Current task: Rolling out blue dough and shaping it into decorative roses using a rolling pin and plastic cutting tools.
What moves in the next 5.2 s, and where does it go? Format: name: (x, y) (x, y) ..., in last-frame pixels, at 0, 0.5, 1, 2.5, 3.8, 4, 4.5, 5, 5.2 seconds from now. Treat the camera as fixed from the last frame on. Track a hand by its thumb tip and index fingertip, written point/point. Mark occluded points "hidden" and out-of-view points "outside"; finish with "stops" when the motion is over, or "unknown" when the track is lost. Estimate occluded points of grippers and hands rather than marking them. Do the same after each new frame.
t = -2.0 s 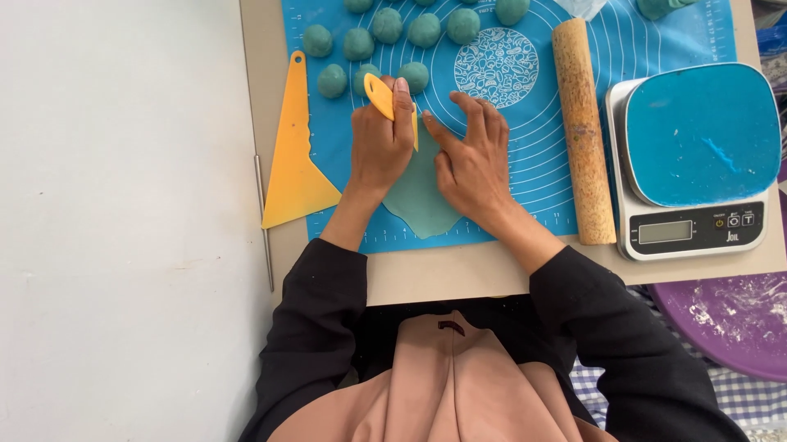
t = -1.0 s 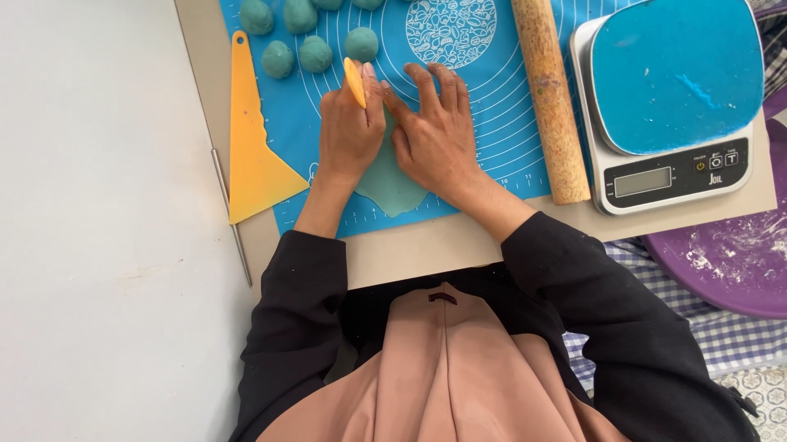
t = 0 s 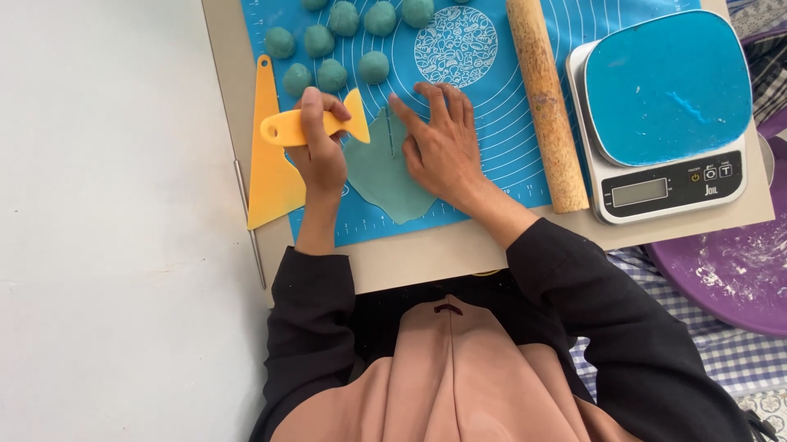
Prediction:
small yellow plastic scraper: (317, 124) (345, 141) (372, 153) (328, 212) (318, 231) stops
left hand: (311, 93)/(341, 103) (311, 120)/(353, 134) (355, 127)/(372, 148) (290, 209)/(329, 216) (287, 230)/(320, 233) (289, 231)/(322, 233) (292, 232)/(326, 235) stops
right hand: (414, 132)/(394, 96) (413, 133)/(400, 93) (414, 133)/(402, 89) (411, 140)/(398, 126) (419, 171)/(391, 174) (420, 166)/(398, 174) (417, 169)/(394, 174) (414, 162)/(392, 169) (419, 159)/(397, 168)

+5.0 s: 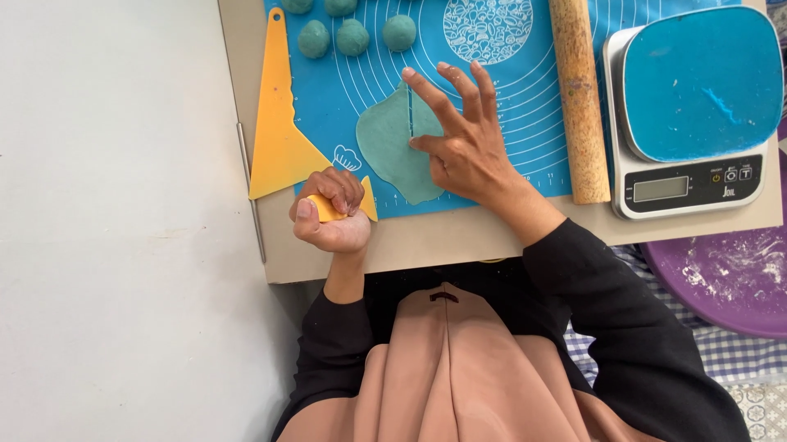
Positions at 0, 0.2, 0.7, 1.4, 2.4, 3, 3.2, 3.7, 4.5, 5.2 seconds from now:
small yellow plastic scraper: (334, 206) (332, 208) (333, 207) (334, 209) (332, 214) (348, 204) (376, 189) (397, 188) (368, 225) (345, 98)
left hand: (306, 204)/(340, 210) (305, 206)/(340, 211) (308, 203)/(341, 209) (310, 205)/(342, 212) (312, 209)/(342, 215) (325, 196)/(358, 208) (351, 174)/(378, 191) (376, 163)/(394, 183) (344, 212)/(372, 201) (305, 58)/(353, 109)
right hand: (432, 139)/(408, 145) (437, 136)/(413, 144) (428, 135)/(408, 143) (415, 133)/(409, 137) (427, 146)/(406, 148) (443, 131)/(412, 125) (449, 125)/(419, 117) (448, 126)/(419, 121) (451, 124)/(423, 118) (454, 116)/(423, 112)

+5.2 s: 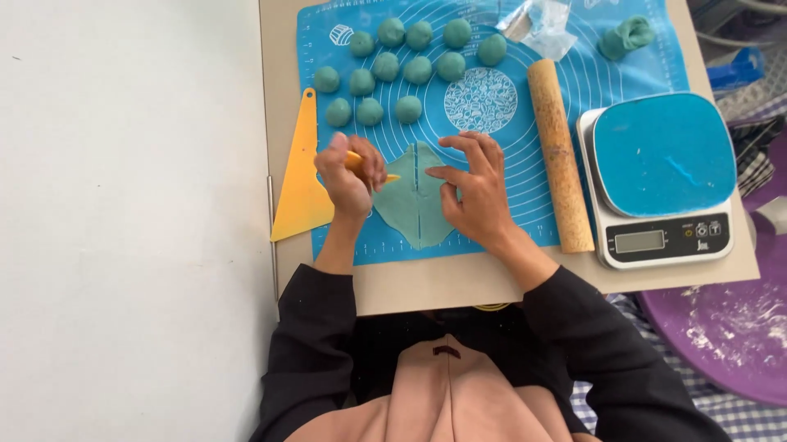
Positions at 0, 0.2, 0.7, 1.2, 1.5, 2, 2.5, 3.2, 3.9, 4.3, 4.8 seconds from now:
small yellow plastic scraper: (363, 166) (372, 172) (381, 175) (371, 177) (345, 180) (420, 165) (444, 187) (451, 187) (500, 153) (473, 108) (477, 122)
left hand: (332, 136)/(368, 174) (357, 140)/(379, 183) (374, 147)/(385, 190) (363, 146)/(374, 187) (340, 153)/(345, 194) (398, 149)/(430, 169) (325, 142)/(361, 135) (338, 144)/(361, 138) (381, 143)/(380, 147) (386, 161)/(385, 151) (386, 169)/(386, 169)
right hand: (453, 178)/(426, 175) (450, 178)/(422, 175) (449, 178)/(418, 174) (454, 175)/(424, 170) (455, 176)/(423, 170) (414, 192)/(423, 172) (429, 202)/(436, 196) (437, 200)/(442, 197) (481, 174)/(489, 172) (485, 137)/(490, 103) (440, 170)/(412, 179)

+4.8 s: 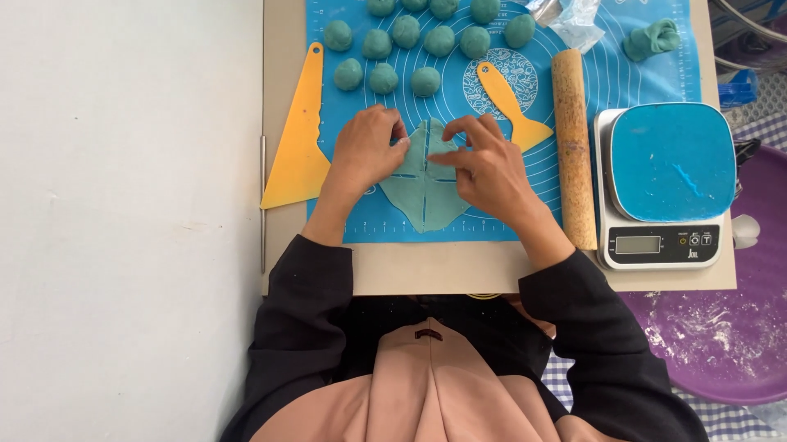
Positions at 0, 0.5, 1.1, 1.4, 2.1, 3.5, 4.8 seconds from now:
flattened sheet of blue dough: (425, 176) (423, 171) (416, 170) (420, 168) (442, 162) (430, 169) (430, 169)
left hand: (401, 143)/(401, 143) (413, 163)/(409, 149) (418, 154)/(428, 152) (426, 150)/(429, 136) (453, 206)/(423, 192) (417, 158)/(418, 159) (419, 186)/(424, 176)
right hand: (464, 152)/(432, 158) (426, 154)/(421, 148) (424, 171)/(431, 159) (430, 164)/(432, 156) (440, 161)/(439, 151) (439, 185)/(439, 171) (431, 186)/(424, 160)

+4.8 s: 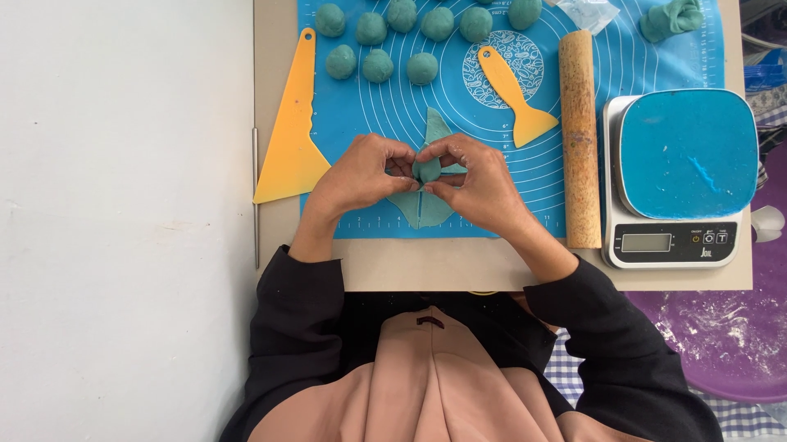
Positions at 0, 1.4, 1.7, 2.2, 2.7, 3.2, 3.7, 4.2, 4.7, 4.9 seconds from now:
left hand: (417, 185)/(422, 175) (409, 146)/(400, 141) (416, 140)/(418, 133) (410, 131)/(418, 123) (415, 173)/(414, 171) stops
right hand: (430, 186)/(422, 159) (428, 174)/(425, 152) (430, 173)/(435, 133) (428, 171)/(436, 110) (425, 165)/(435, 114) (401, 212)/(421, 212) (424, 206)/(426, 205) (454, 194)/(444, 180) (431, 173)/(419, 138) (428, 174)/(420, 137)

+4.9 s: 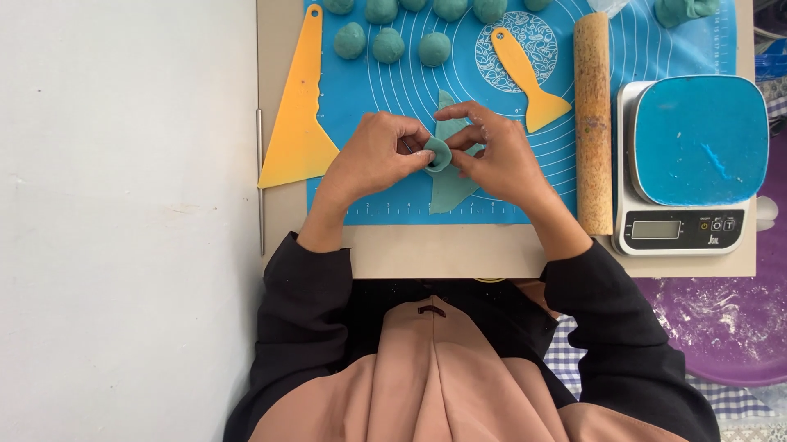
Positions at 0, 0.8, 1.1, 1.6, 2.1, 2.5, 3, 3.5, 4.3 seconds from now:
left hand: (432, 156)/(429, 153) (428, 158)/(429, 152) (433, 155)/(428, 154) (432, 140)/(441, 127) (425, 132)/(436, 119) (412, 123)/(423, 119) (401, 140)/(407, 140) (405, 161)/(407, 164) (421, 170)/(411, 160)
right hand: (445, 155)/(439, 117) (482, 108)/(481, 91) (454, 110)/(458, 102) (451, 127)/(446, 122) (444, 134)/(441, 120) (459, 141)/(448, 140) (431, 158)/(438, 148) (434, 157)/(438, 143) (433, 152)/(439, 143)

